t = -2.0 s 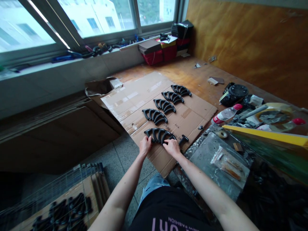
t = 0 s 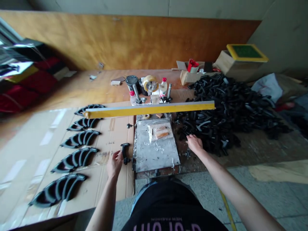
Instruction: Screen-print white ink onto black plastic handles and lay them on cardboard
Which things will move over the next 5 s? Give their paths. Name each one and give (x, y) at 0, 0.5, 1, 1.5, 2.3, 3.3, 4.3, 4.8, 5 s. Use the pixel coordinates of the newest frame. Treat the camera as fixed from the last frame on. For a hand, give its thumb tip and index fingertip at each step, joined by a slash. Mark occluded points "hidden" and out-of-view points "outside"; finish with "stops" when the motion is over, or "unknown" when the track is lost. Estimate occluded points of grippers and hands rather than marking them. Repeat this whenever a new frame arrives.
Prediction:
screen-printing frame with yellow edge: (152, 110) (152, 110) (161, 113) (159, 137) (157, 143) (162, 112) (162, 112) (158, 140) (158, 144)
small wooden squeegee: (155, 99) (155, 99) (155, 99) (155, 99) (147, 126) (146, 100) stops
black plastic handle: hidden (164, 130) (155, 131) hidden hidden (155, 129) (115, 153) stops
left hand: (122, 153)/(121, 152) (122, 144)/(123, 143) (119, 118)/(121, 119) (123, 130)/(130, 132) (136, 144)/(137, 141) (136, 128)/(142, 129) (119, 126)/(122, 130) (124, 135)/(130, 133) (135, 144)/(133, 139)
right hand: (189, 141)/(187, 139) (166, 132)/(165, 133) (159, 134)/(154, 134) (178, 118)/(176, 119) (160, 130)/(157, 133) (159, 135)/(159, 132) (162, 133)/(161, 131) unknown

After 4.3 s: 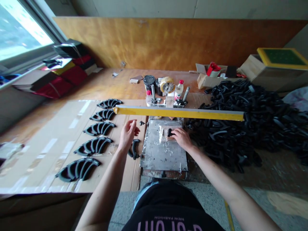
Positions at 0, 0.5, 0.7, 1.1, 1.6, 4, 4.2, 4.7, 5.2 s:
screen-printing frame with yellow edge: (177, 114) (170, 142) (168, 146) (168, 146) (168, 146) (172, 137) (181, 125) (182, 122) (180, 120)
small wooden squeegee: (169, 102) (169, 102) (169, 102) (162, 132) (163, 131) (165, 106) stops
left hand: (135, 123)/(136, 127) (138, 132)/(144, 131) (146, 143)/(144, 137) (147, 143)/(146, 139) (147, 142)/(145, 138) (133, 125)/(143, 127) (131, 115)/(141, 115) (135, 115)/(140, 112) (138, 115)/(140, 111)

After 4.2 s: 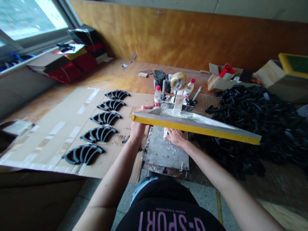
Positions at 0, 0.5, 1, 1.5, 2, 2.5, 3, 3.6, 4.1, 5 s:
screen-printing frame with yellow edge: (190, 124) (191, 122) (190, 120) (178, 137) (172, 143) (172, 143) (173, 144) (180, 112) (180, 112) (185, 119)
small wooden squeegee: (179, 104) (179, 104) (179, 104) (179, 104) (178, 116) (174, 129) (179, 103) stops
black plastic handle: hidden hidden (176, 131) hidden hidden hidden hidden (168, 132) (121, 150) hidden
left hand: (143, 108)/(152, 109) (147, 109)/(151, 106) (149, 109)/(151, 105) (146, 121)/(151, 123) (153, 138)/(151, 133) (152, 138)/(151, 134) (150, 133)/(151, 130) (164, 137)/(168, 140) (124, 148)/(126, 157) (143, 108)/(152, 112)
right hand: (165, 137)/(165, 131) (165, 142)/(163, 134) (161, 140)/(159, 135) unknown

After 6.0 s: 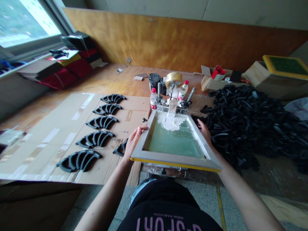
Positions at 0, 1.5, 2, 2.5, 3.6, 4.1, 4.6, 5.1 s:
screen-printing frame with yellow edge: (173, 139) (174, 139) (175, 114) (175, 114) (174, 137) (169, 143) (169, 144) (175, 138)
small wooden squeegee: (172, 107) (172, 107) (172, 107) (172, 107) (172, 107) (172, 121) (172, 133) (177, 104)
black plastic handle: hidden hidden (169, 130) (117, 160) hidden (118, 155) (118, 155) hidden
left hand: (141, 129)/(147, 130) (142, 128)/(148, 129) (158, 131)/(161, 133) (119, 159)/(123, 165) (143, 126)/(149, 127) (149, 142)/(148, 138) (149, 141)/(149, 138) (138, 123)/(148, 126)

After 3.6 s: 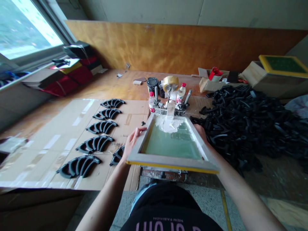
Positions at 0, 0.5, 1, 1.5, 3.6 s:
screen-printing frame with yellow edge: (171, 140) (168, 146) (168, 146) (173, 141) (173, 140)
small wooden squeegee: (171, 109) (169, 124) (168, 136) (170, 107) (170, 107)
left hand: (139, 130)/(146, 131) (148, 145)/(147, 141) (148, 145)/(147, 141) (135, 127)/(145, 129) (138, 129)/(144, 129)
right hand: (189, 126)/(186, 127) (169, 126)/(168, 126) (170, 138)/(168, 138) (186, 109)/(186, 104) unknown

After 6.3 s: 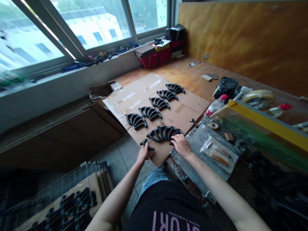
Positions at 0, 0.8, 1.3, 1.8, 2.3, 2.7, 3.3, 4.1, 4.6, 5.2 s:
black plastic handle: (176, 133) (177, 128) (177, 125) (178, 126) (177, 127) (177, 126) (177, 125) (179, 114) (199, 99) (195, 96)
black plastic handle: (171, 132) (171, 132) (174, 127) (174, 127) (174, 127) (174, 126) (174, 127) (178, 118) (198, 99) (193, 96)
black plastic handle: (167, 132) (167, 132) (167, 132) (167, 132) (167, 132) (169, 126) (169, 125) (173, 117) (193, 97) (189, 95)
black plastic handle: (162, 133) (162, 133) (162, 125) (163, 125) (164, 124) (163, 124) (163, 126) (168, 119) (188, 97) (185, 95)
black plastic handle: (157, 135) (157, 135) (157, 126) (158, 126) (158, 125) (158, 125) (158, 126) (163, 120) (184, 97) (181, 95)
black plastic handle: (152, 137) (151, 130) (150, 127) (151, 127) (150, 127) (150, 127) (151, 126) (152, 127) (153, 131) (155, 131)
black plastic handle: (147, 145) (145, 134) (145, 134) (145, 134) (145, 134) (145, 134) (145, 134) (145, 134) hidden hidden
left hand: (149, 142)/(152, 152) (158, 136)/(156, 134) (162, 132)/(161, 128) (164, 130)/(164, 127) (162, 129)/(162, 125) (162, 129)/(163, 125) (158, 128)/(156, 127) (156, 133)/(156, 129) (156, 137)/(159, 135) (156, 136)/(159, 136)
right hand: (172, 141)/(171, 139) (171, 133)/(172, 130) (170, 130)/(173, 129) (170, 131)/(172, 130) (171, 133)/(171, 132) (167, 132)/(168, 127) (160, 131)/(164, 129) (165, 121)/(169, 119) (183, 99)/(188, 99) (181, 99)/(185, 96)

